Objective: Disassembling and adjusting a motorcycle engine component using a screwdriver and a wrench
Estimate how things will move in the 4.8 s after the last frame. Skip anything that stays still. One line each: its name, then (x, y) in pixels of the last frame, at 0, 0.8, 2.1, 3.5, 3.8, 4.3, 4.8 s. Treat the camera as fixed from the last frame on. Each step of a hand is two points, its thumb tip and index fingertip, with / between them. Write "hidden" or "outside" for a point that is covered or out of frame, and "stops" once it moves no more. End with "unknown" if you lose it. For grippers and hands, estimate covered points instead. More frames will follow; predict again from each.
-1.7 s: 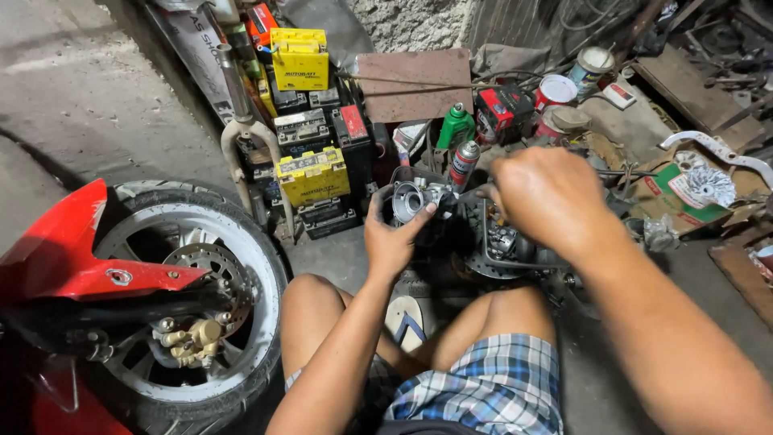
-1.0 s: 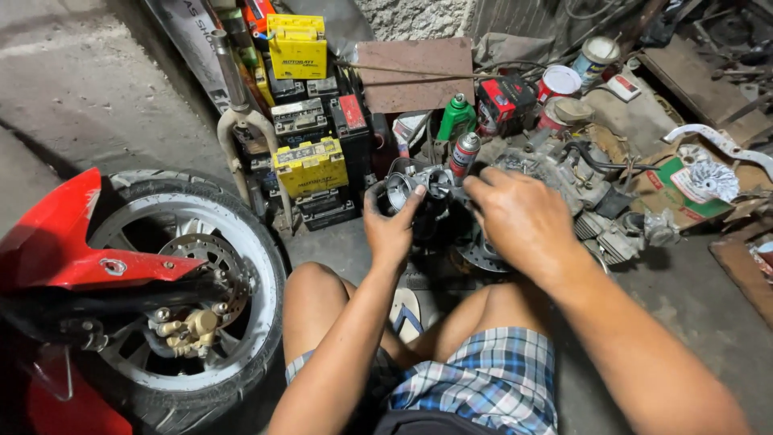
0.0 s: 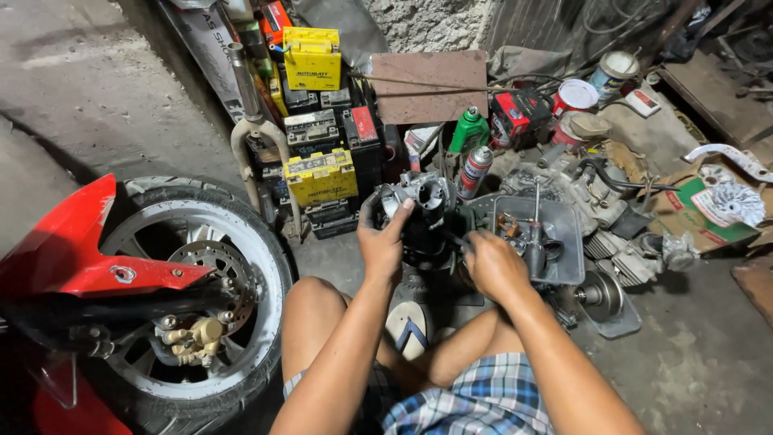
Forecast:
green-handled cleaning toothbrush: (457, 239) (490, 213) (486, 209) (475, 228) (472, 228) (477, 230) (486, 218)
left hand: (412, 200)/(385, 191) (414, 202)/(386, 197) (401, 196)/(379, 196) (441, 224)/(401, 197) (428, 218)/(387, 197) (426, 214)/(387, 198) (423, 214)/(381, 202)
right hand: (470, 253)/(470, 237) (516, 238)/(517, 227) (523, 224)/(517, 214) (487, 245)/(490, 240) (492, 235)/(495, 250) (499, 244)/(503, 230) (516, 240)/(508, 236)

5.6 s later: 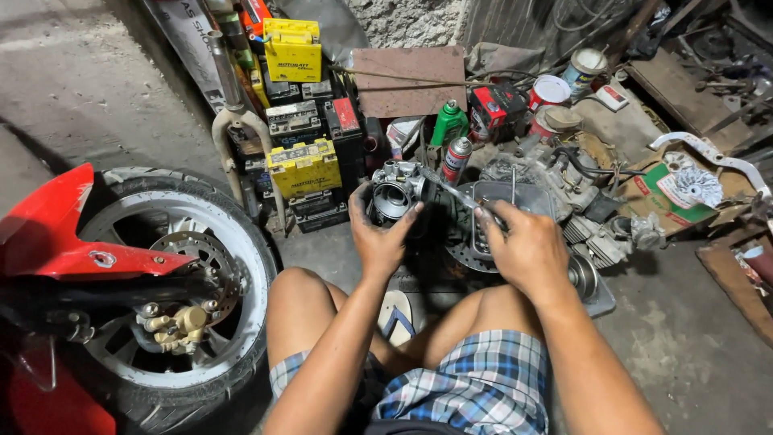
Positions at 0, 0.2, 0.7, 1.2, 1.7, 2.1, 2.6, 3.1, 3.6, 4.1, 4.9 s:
silver metal carburetor: (396, 191) (398, 192) (402, 193) (401, 194) (395, 191) (390, 189) (379, 184) (378, 180) (383, 182) stops
green-handled cleaning toothbrush: (464, 199) (459, 205) (453, 208) (466, 206) (474, 191) (441, 230) (456, 189) (421, 204) (430, 202) stops
left hand: (423, 209)/(375, 188) (424, 212)/(377, 189) (425, 212)/(379, 189) (422, 212)/(377, 189) (399, 194)/(365, 189) (393, 187)/(367, 186) (375, 182)/(352, 189) (370, 179)/(352, 189) (379, 184)/(359, 191) stops
right hand: (489, 221)/(488, 214) (485, 223)/(482, 217) (484, 230)/(480, 223) (486, 225)/(485, 218) (490, 211)/(493, 213) (451, 242)/(456, 235) (474, 205)/(472, 221) (452, 228)/(449, 224) (447, 219)/(445, 217) (445, 222)/(443, 221) (453, 222)/(449, 221)

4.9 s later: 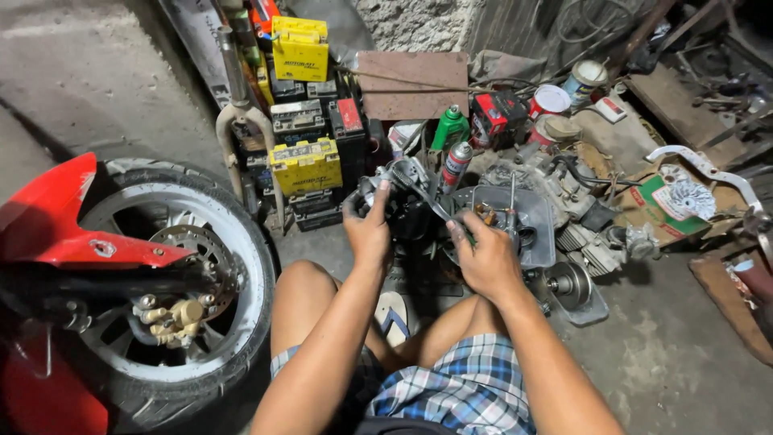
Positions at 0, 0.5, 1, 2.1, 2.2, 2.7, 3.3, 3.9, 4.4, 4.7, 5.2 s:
green-handled cleaning toothbrush: (435, 207) (435, 205) (447, 211) (438, 204) (440, 204) (435, 204) (439, 203) (452, 192) (453, 203) (456, 198) (460, 202)
left hand: (386, 182)/(367, 191) (397, 193)/(374, 198) (390, 187)/(368, 193) (390, 185)/(367, 192) (398, 185)/(369, 190) (386, 182)/(363, 189) (395, 181)/(368, 185) (404, 187)/(377, 190) (399, 181)/(373, 185) (399, 180)/(374, 183) (392, 176)/(369, 180)
right hand: (455, 227)/(451, 225) (452, 226)/(449, 224) (463, 229)/(467, 234) (461, 229)/(458, 228) (463, 227)/(457, 227) (460, 228)/(455, 226) (465, 228)/(460, 223) (468, 210)/(462, 211) (472, 226)/(470, 220) (473, 218)/(468, 215) (478, 221)/(474, 219)

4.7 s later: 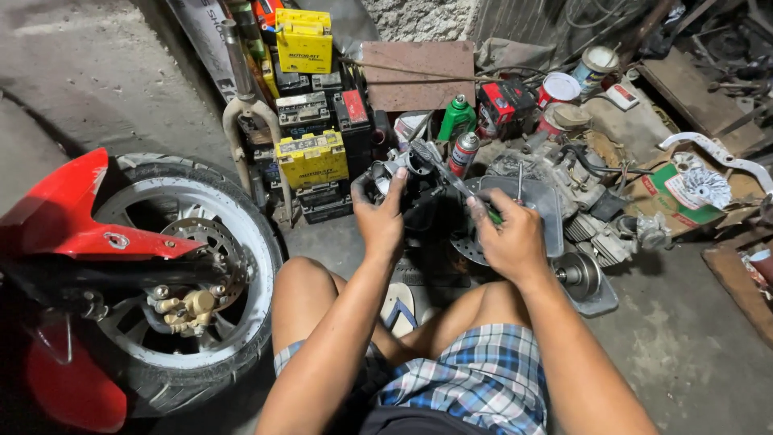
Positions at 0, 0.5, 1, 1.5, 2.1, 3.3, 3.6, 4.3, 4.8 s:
silver metal carburetor: (403, 169) (400, 164) (402, 165) (398, 160) (402, 159) (409, 154) (406, 153) (406, 156) (392, 150)
left hand: (400, 169)/(376, 173) (394, 164)/(371, 170) (400, 165)/(375, 169) (396, 161)/(374, 167) (394, 157)/(370, 163) (401, 154)/(378, 158) (398, 154)/(375, 158) (399, 157)/(373, 159) (383, 155)/(365, 162)
right hand: (476, 206)/(471, 203) (482, 210)/(477, 207) (478, 213)/(474, 208) (473, 211)/(468, 210) (474, 207)/(469, 209) (476, 191)/(470, 191) (479, 203)/(477, 200) (482, 200)/(477, 197) (470, 221)/(468, 217)

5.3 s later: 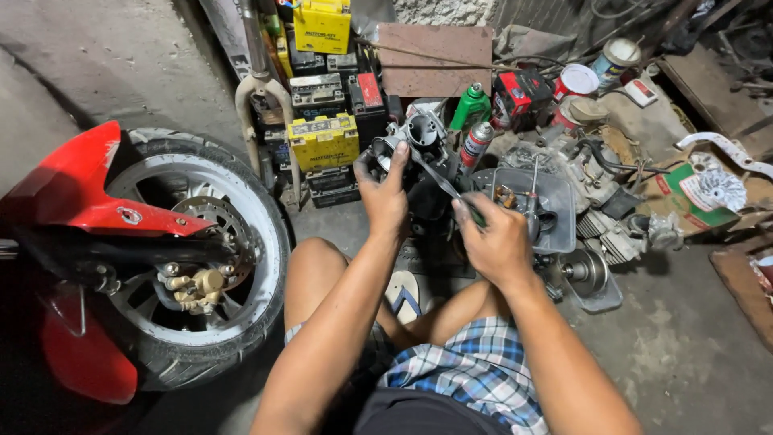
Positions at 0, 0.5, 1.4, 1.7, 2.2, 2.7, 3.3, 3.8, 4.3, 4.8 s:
silver metal carburetor: (408, 139) (407, 146) (423, 161) (426, 162) (424, 163) (428, 161) (421, 155) (416, 160) (441, 167) (431, 166)
green-handled cleaning toothbrush: (446, 185) (452, 181) (474, 156) (482, 165) (499, 160) (510, 152) (469, 178) (485, 186) (473, 176) (486, 171)
left hand: (403, 144)/(378, 148) (419, 155)/(384, 145) (441, 180)/(398, 151) (443, 187)/(402, 154) (434, 186)/(401, 156) (440, 186)/(402, 155) (448, 181)/(400, 153) (442, 182)/(392, 155) (465, 195)/(421, 157) (458, 189)/(412, 155)
right hand: (461, 207)/(456, 201) (469, 206)/(465, 207) (499, 180)/(494, 179) (519, 188)/(522, 177) (531, 180)/(531, 172) (539, 178)/(541, 172) (498, 213)/(493, 226) (509, 220)/(505, 221) (496, 203)/(492, 191) (503, 200)/(505, 187)

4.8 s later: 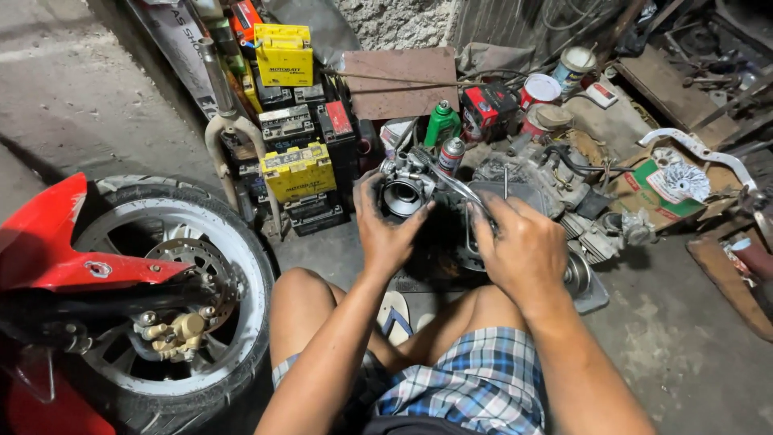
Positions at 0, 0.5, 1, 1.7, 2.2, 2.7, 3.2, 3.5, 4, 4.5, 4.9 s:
silver metal carburetor: (407, 186) (407, 189) (409, 188) (406, 185) (415, 185) (410, 182) (415, 178) (405, 177) (395, 179) (386, 181) (391, 175)
green-handled cleaning toothbrush: (459, 187) (450, 199) (453, 192) (446, 191) (456, 193) (454, 191) (456, 189) (445, 185) (434, 186) (425, 188) (424, 181)
left hand: (435, 207)/(387, 177) (433, 210)/(389, 181) (436, 208)/(390, 178) (435, 204)/(388, 176) (443, 204)/(394, 173) (438, 201)/(388, 173) (442, 199)/(392, 171) (431, 195)/(380, 169) (418, 200)/(369, 173) (410, 201)/(363, 176) (414, 197)/(370, 170)
right hand: (478, 215)/(479, 202) (466, 218)/(468, 209) (475, 217)/(478, 208) (470, 217)/(470, 205) (478, 217)/(478, 206) (477, 217)/(480, 205) (479, 215)/(484, 203) (471, 211)/(476, 199) (457, 210)/(460, 199) (445, 210)/(449, 200) (444, 204)/(446, 193)

